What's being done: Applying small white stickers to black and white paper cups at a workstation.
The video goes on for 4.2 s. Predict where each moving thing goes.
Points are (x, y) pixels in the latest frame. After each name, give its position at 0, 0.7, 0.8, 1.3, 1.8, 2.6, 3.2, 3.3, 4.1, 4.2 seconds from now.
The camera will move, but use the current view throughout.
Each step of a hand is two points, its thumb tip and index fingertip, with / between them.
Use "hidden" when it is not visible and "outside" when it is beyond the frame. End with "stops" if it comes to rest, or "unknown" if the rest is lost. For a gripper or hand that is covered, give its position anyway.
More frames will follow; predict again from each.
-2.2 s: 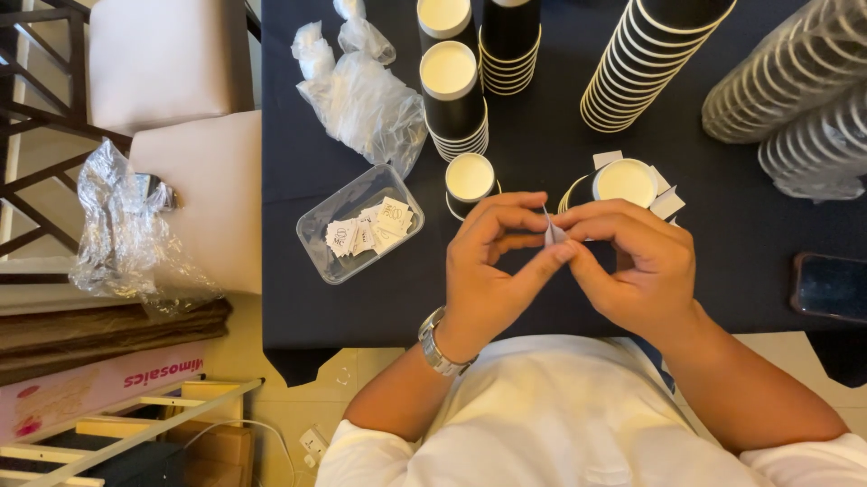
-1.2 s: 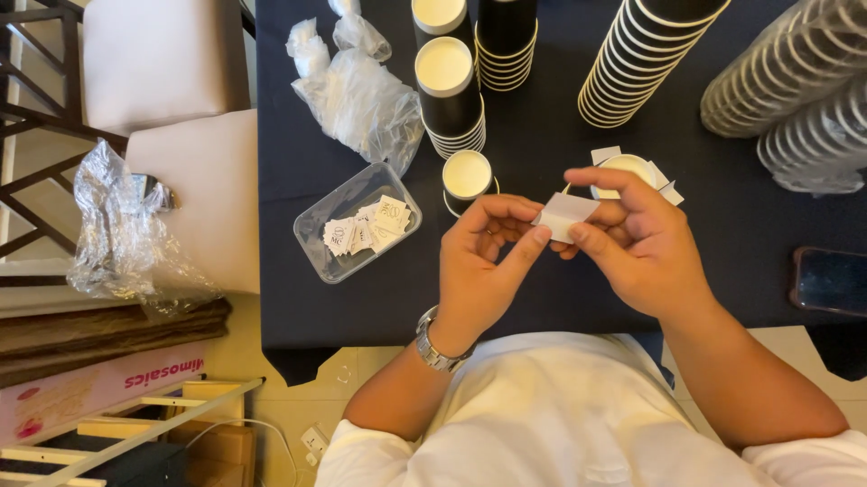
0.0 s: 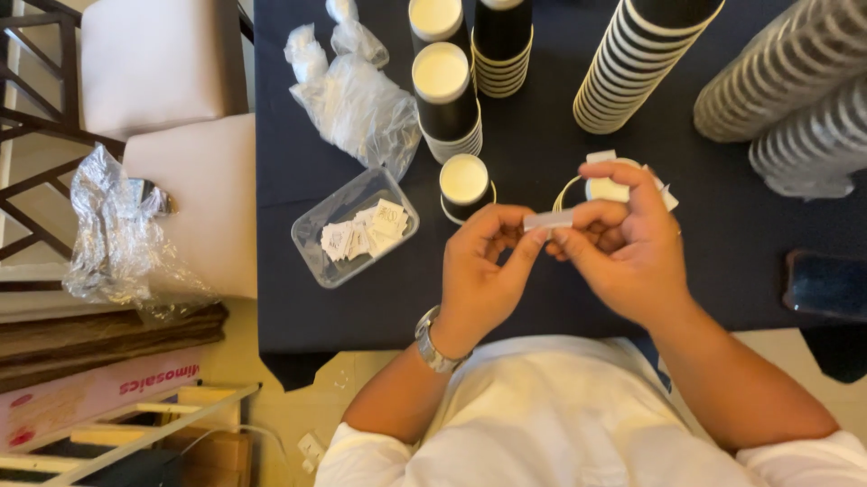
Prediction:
white MC logo sticker: (547, 221) (556, 257) (559, 271) (545, 234) (522, 245) (514, 261) (520, 268) (524, 255) (534, 237) (544, 237)
black paper cup with white rim: (465, 185) (465, 185) (465, 185) (480, 199) (474, 193) (471, 220) (419, 211) (455, 209) (451, 182) (477, 192)
black paper cup with white rim: (467, 207) (467, 207) (467, 207) (487, 218) (526, 202) (527, 226) (496, 240) (523, 230) (465, 177) (457, 171)
left hand: (544, 229)/(538, 223) (547, 250)/(553, 247) (551, 265)/(555, 255) (497, 217)/(457, 153) (460, 197)/(432, 170) (433, 228)/(409, 192) (369, 213)/(366, 191) (422, 205)/(378, 178) (488, 224)/(395, 187) (505, 236)/(421, 205)
right hand: (561, 232)/(588, 170) (582, 234)/(541, 201) (565, 257)/(537, 216) (558, 227)/(544, 222) (533, 240)/(533, 240) (519, 251)/(521, 253) (529, 257)/(529, 259) (534, 241)/(534, 242) (544, 233)/(539, 228) (553, 238)/(551, 230)

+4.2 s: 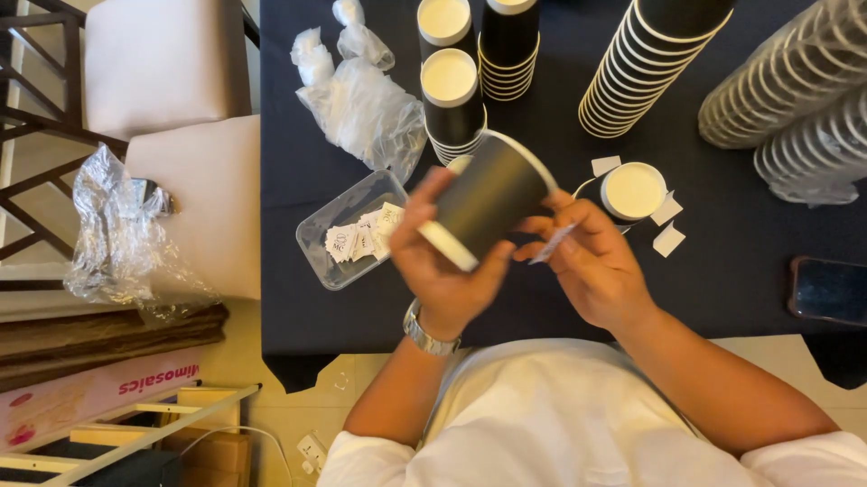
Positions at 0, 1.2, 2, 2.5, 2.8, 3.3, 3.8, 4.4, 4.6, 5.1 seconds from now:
white MC logo sticker: (551, 243) (551, 286) (566, 241) (564, 241) (562, 239) (558, 237) (554, 235) (540, 233) (537, 231) (621, 268)
black paper cup with white rim: (488, 199) (500, 211) (547, 210) (546, 217) (546, 217) (544, 218) (541, 217) (533, 219) (534, 219) (605, 237)
white sticker backing paper: hidden hidden hidden hidden hidden hidden (574, 226) (616, 218) (657, 226) (680, 206)
left hand: (514, 242)/(430, 210) (521, 243)/(486, 169) (544, 222)/(545, 181) (533, 226)/(552, 187) (543, 234)/(551, 187) (549, 232)/(550, 191) (542, 224)/(547, 191) (526, 220)/(548, 192) (522, 218)/(550, 190) (609, 281)/(584, 203)
right hand: (560, 244)/(559, 236) (561, 279)/(556, 280) (580, 239)/(581, 242) (577, 240)/(577, 244) (576, 236)/(574, 238) (574, 235)/(574, 240) (573, 233)/(570, 235) (630, 216)/(638, 219) (669, 218)/(681, 233) (622, 287)/(634, 209)

